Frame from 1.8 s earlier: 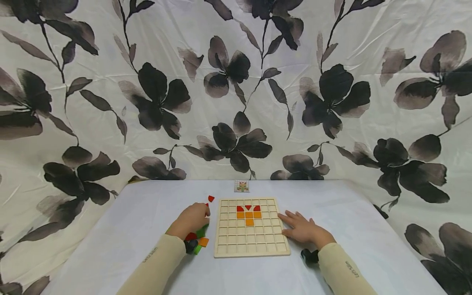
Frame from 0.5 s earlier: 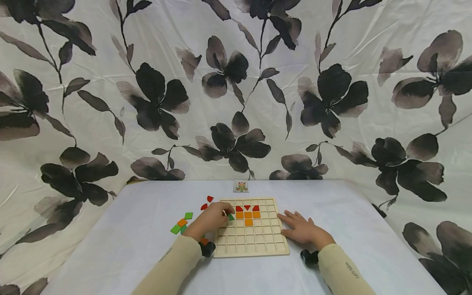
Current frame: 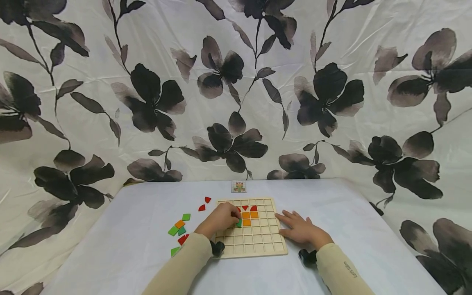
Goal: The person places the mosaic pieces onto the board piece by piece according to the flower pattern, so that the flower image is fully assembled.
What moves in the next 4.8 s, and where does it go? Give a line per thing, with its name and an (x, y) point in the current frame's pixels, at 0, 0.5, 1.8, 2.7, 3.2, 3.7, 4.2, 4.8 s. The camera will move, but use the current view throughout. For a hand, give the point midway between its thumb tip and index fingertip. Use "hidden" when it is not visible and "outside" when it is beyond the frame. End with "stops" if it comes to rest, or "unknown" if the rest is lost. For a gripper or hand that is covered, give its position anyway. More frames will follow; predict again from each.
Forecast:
dark green quarter-circle tile: (181, 231) (181, 231) (181, 231) (185, 228) (202, 220) (233, 217) (249, 216) hidden
left hand: (233, 219) (233, 219) (179, 227) (179, 228) (195, 218) (226, 214) (244, 216) (252, 220)

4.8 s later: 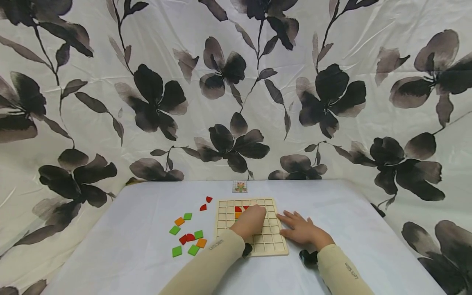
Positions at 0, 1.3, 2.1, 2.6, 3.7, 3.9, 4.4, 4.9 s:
light green square tile: (198, 234) (198, 234) (199, 233) (214, 225) (247, 229) stops
left hand: (253, 220) (207, 219) (192, 234) (208, 227) (239, 228) (240, 229) (240, 233) (210, 224)

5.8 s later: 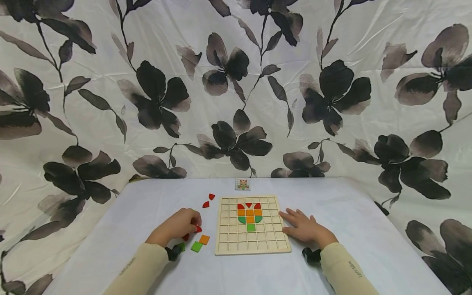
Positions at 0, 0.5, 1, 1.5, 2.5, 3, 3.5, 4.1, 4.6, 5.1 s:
red quarter-circle tile: (198, 229) (231, 223) (241, 229) stops
red quarter-circle tile: (206, 205) (206, 205) (206, 205) (206, 205) (209, 206) (210, 206) (236, 212) (260, 226) stops
left hand: (193, 227) (224, 220) (236, 224) (235, 228) (202, 202) (204, 204) (231, 209) (255, 222) (256, 226) (250, 223)

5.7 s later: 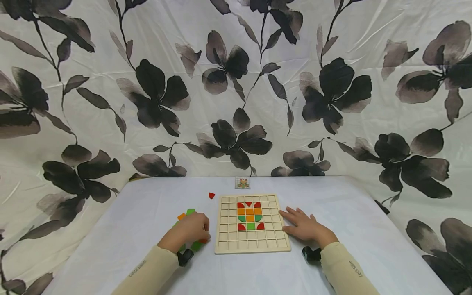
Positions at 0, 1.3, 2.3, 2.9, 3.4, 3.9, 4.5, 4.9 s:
light green square tile: (196, 245) (227, 227) (232, 227) stops
light green square tile: (190, 211) (190, 211) (190, 211) (191, 211) (193, 209) (230, 216) (264, 222) (270, 225)
left hand: (203, 234) (222, 227) (215, 220) (185, 211) (190, 212) (226, 216) (257, 224) (263, 225)

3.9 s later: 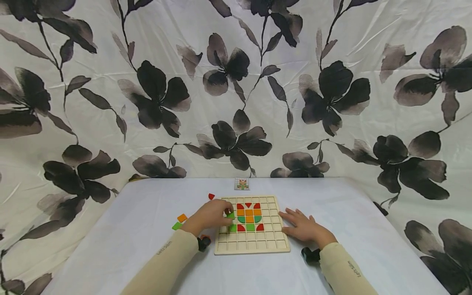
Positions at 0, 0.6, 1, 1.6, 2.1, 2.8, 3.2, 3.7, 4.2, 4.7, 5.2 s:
light green square tile: (230, 216) (264, 223) (270, 226) stops
light green square tile: (176, 226) (176, 226) (176, 226) (176, 226) (176, 226) (179, 224) (199, 220) (237, 227) (249, 233) stops
left hand: (225, 217) (257, 224) (263, 226) (258, 229) (217, 220) (171, 225) (193, 222) (231, 228) (243, 234) (243, 237) (224, 231)

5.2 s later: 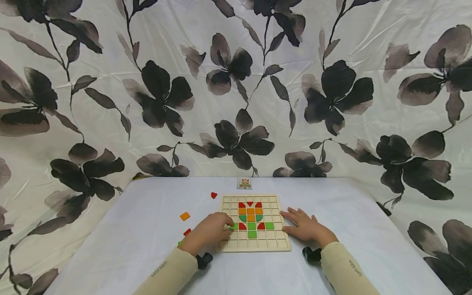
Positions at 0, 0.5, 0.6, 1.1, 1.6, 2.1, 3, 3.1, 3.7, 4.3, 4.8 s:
orange square tile: (206, 237) (206, 237) (206, 237) (224, 233) (242, 233) stops
orange square tile: (185, 216) (185, 216) (185, 216) (185, 216) (185, 216) (185, 216) hidden hidden (186, 214) (208, 214) (236, 223)
left hand: (226, 229) (201, 237) (201, 237) (220, 233) (236, 233) (238, 234) (190, 215) (185, 215) (178, 216) (203, 215) (231, 223)

